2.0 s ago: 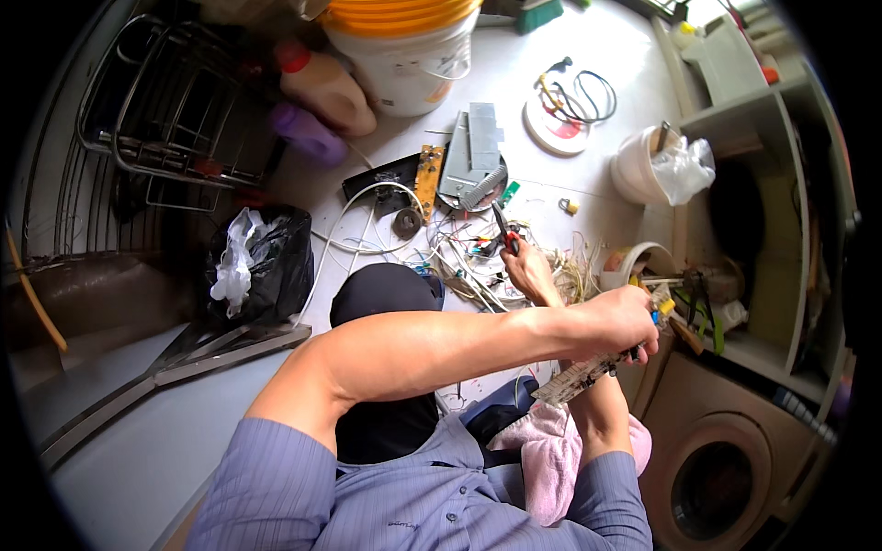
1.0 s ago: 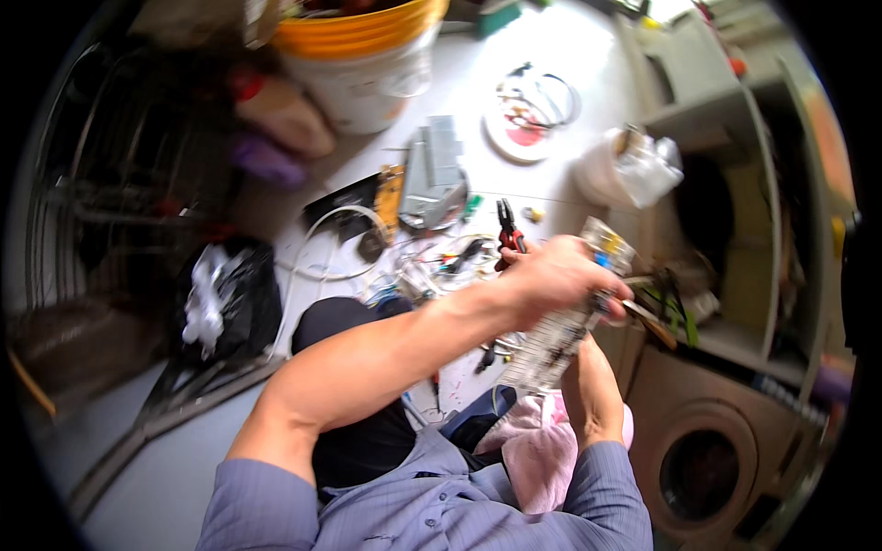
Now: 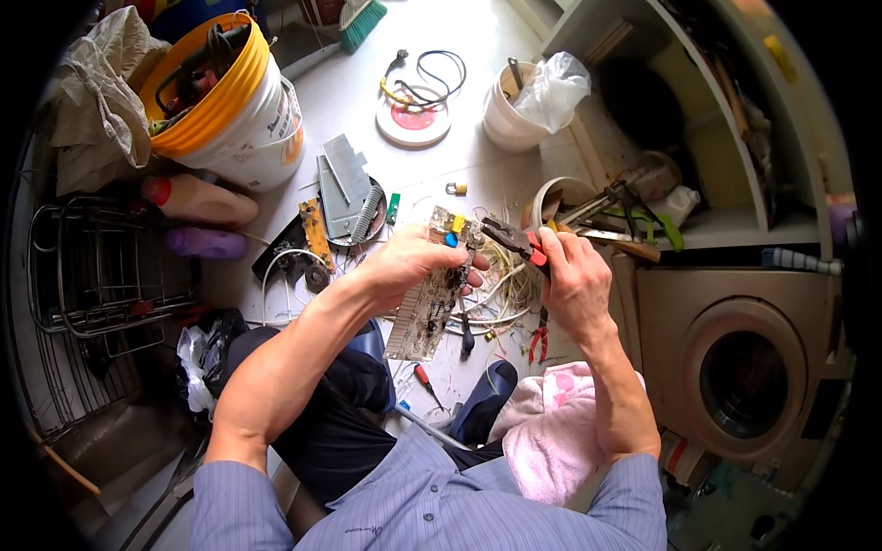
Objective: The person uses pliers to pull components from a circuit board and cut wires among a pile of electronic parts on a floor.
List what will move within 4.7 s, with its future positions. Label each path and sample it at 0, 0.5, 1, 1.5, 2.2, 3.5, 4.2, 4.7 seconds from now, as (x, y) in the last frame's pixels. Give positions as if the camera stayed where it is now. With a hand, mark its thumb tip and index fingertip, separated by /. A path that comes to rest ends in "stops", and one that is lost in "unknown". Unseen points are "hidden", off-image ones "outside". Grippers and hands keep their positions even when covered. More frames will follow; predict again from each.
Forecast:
white circuit board with yellow and blue components: (434, 287) (428, 299) (422, 315) (412, 325) (429, 301) (481, 315) (449, 287) (465, 275)
large red and black pliers: (532, 249) (520, 259) (514, 266) (494, 286) (509, 285) (412, 254) (545, 258) (546, 267)
left hand: (469, 254)/(482, 246) (465, 263)/(478, 258) (459, 277)/(468, 280) (446, 292)/(441, 292) (455, 280)/(478, 275) (524, 253)/(527, 247) (473, 249)/(497, 250) (488, 250)/(499, 233)
right hand: (553, 263)/(545, 232) (542, 263)/(534, 236) (536, 264)/(527, 239) (518, 287)/(512, 274) (497, 311)/(492, 305) (411, 264)/(414, 265) (546, 273)/(547, 251) (567, 282)/(560, 249)

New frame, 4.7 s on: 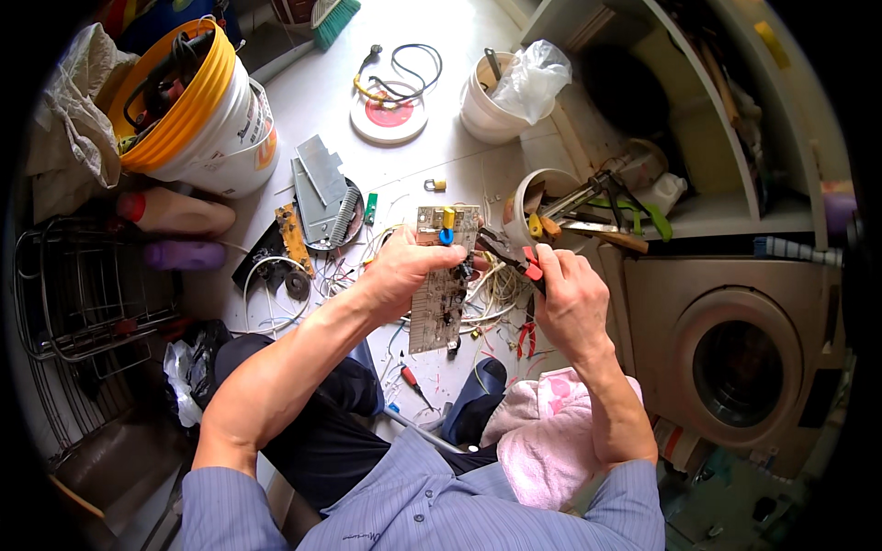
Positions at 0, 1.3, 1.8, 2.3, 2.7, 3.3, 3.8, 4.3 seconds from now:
white circuit board with yellow and blue components: (444, 280) (443, 290) (441, 291) (440, 295) (447, 270) (421, 287) (438, 289) (462, 300)
large red and black pliers: (529, 266) (529, 265) (525, 267) (518, 265) (503, 267) (486, 286) (498, 301) (447, 284)
left hand: (466, 254)/(478, 233) (474, 261)/(485, 244) (475, 263)/(477, 232) (482, 275)/(473, 226) (454, 275)/(458, 226) (445, 279)/(467, 238) (455, 270)/(479, 228) (504, 236)/(502, 232)
right hand: (552, 281)/(543, 247) (552, 277)/(543, 246) (548, 276)/(540, 246) (541, 276)/(535, 248) (521, 278)/(521, 252) (483, 311)/(489, 307) (485, 324)/(488, 328) (442, 292)/(446, 289)

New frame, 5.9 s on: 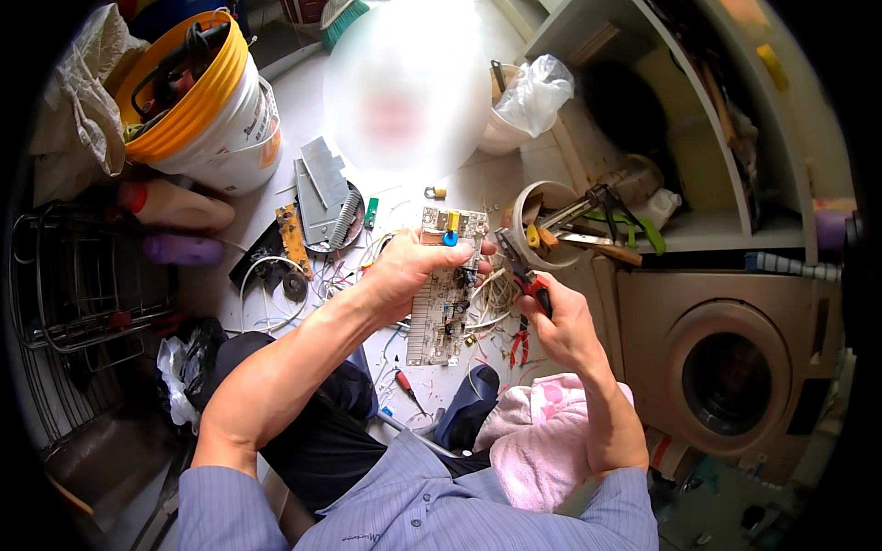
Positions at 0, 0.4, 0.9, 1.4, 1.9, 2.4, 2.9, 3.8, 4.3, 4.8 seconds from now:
white circuit board with yellow and blue components: (445, 288) (450, 288) (447, 285) (446, 253) (431, 292) (440, 248) (418, 315) (488, 346) (461, 335) (460, 342)
large red and black pliers: (531, 281) (528, 284) (522, 282) (494, 280) (500, 269) (487, 274) (497, 272) (436, 264) (360, 257) (354, 255)
left hand: (472, 251)/(485, 240) (480, 260)/(490, 249) (476, 260)/(484, 253) (462, 252)/(465, 244) (454, 250)/(463, 249) (444, 247)/(443, 245) (454, 269)/(470, 267) (534, 301)/(537, 300) (496, 269)/(511, 272) (497, 268)/(517, 266)
right hand: (526, 304)/(525, 282) (536, 303)/(536, 271) (531, 302)/(530, 274) (506, 302)/(506, 283) (517, 280)/(513, 274) (496, 290)/(497, 277) (511, 282)/(512, 276) (429, 281)/(433, 274) (351, 259)/(360, 269) (347, 260)/(353, 264)

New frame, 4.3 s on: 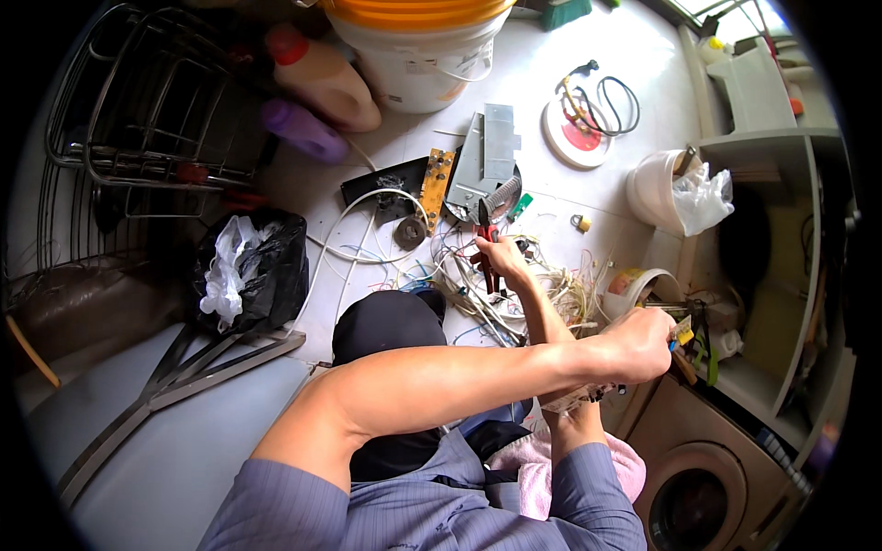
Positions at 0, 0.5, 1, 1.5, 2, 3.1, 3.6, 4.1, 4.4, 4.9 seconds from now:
white circuit board with yellow and blue components: (595, 390) (593, 395) (602, 390) (622, 348) (629, 379) (617, 374) (463, 321) (358, 281) (364, 273) (377, 269)
large red and black pliers: (488, 241) (483, 236) (588, 261) hidden outside (670, 388) (679, 380) (638, 369) (622, 358) (616, 355)
left hand: (656, 356)/(659, 362) (660, 359)/(667, 361) (665, 357)/(664, 355) (664, 327)/(668, 314) (665, 362)/(667, 352) (642, 352)/(642, 367) (689, 178)/(686, 182) (377, 256)/(371, 249) (381, 259)/(373, 238) (389, 248)/(389, 243)
right hand: (479, 239)/(481, 252) (475, 238)/(477, 243) (575, 265)/(568, 267) unknown

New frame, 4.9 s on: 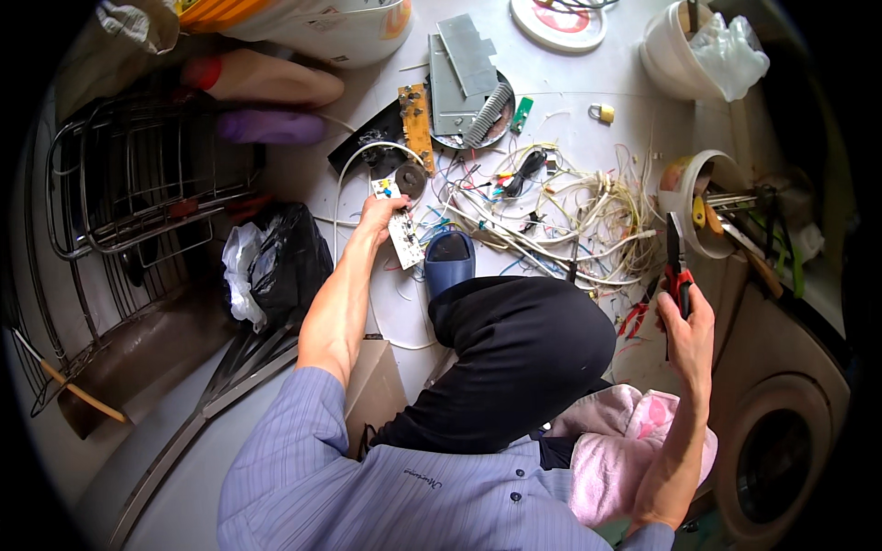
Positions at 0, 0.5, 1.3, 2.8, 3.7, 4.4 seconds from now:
white circuit board with yellow and blue components: (398, 226) (388, 196) (389, 189) (410, 226) (630, 270) (640, 341)
large red and black pliers: (677, 277) (668, 280) (659, 285) (680, 281) (715, 320) (718, 332)
left hand: (405, 201)/(404, 196) (394, 197)/(381, 178) (394, 196)/(380, 181) (417, 202)/(420, 190) (701, 198)/(695, 195) (679, 284)/(688, 281)
right hand: (664, 295)/(664, 288) (658, 304)/(666, 288) (652, 308)/(659, 291) (662, 308)/(663, 286) (705, 350)/(674, 327) (708, 372)/(690, 331)

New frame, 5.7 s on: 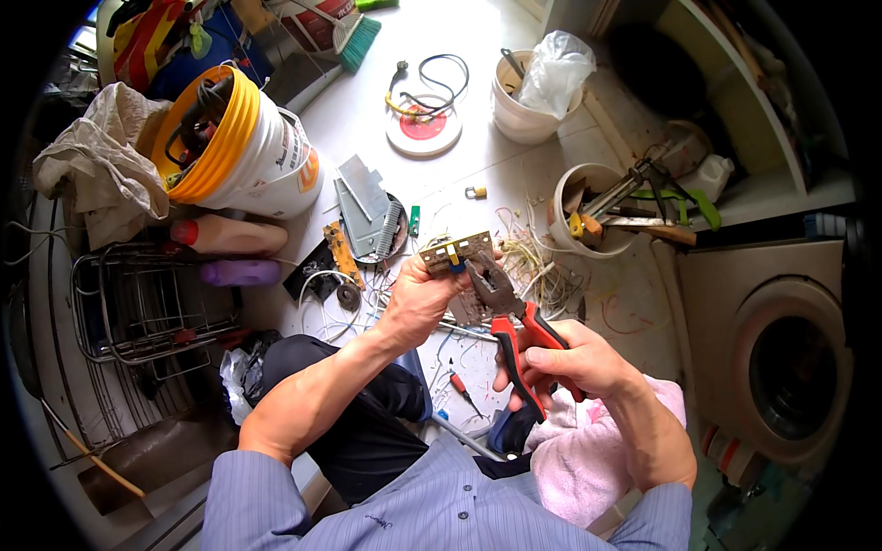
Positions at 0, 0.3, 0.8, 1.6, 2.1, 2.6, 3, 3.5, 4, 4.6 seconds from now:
white circuit board with yellow and blue components: (462, 273) (470, 274) (473, 268) (470, 280) (465, 302) (461, 286) (457, 285) (448, 338) (450, 336) (458, 297)
large red and black pliers: (513, 324) (517, 323) (515, 336) (507, 350) (501, 370) (500, 338) (523, 295) (525, 315) (516, 335) (509, 346)
left hand: (476, 270)/(488, 247) (482, 278)/(497, 251) (482, 280)/(498, 254) (463, 282)/(498, 258) (463, 303)/(500, 280) (446, 289)/(479, 264) (467, 298)/(471, 284) (465, 304)/(485, 288) (478, 310)/(494, 285) (468, 306)/(482, 281)
right hand: (528, 355)/(505, 365) (530, 356)/(506, 364) (525, 359)/(502, 376) (508, 374)/(491, 399) (494, 408)/(487, 415) (486, 365)/(498, 377) (534, 310)/(537, 303) (515, 336)/(511, 350) (517, 356)/(510, 365) (513, 369)/(494, 377)

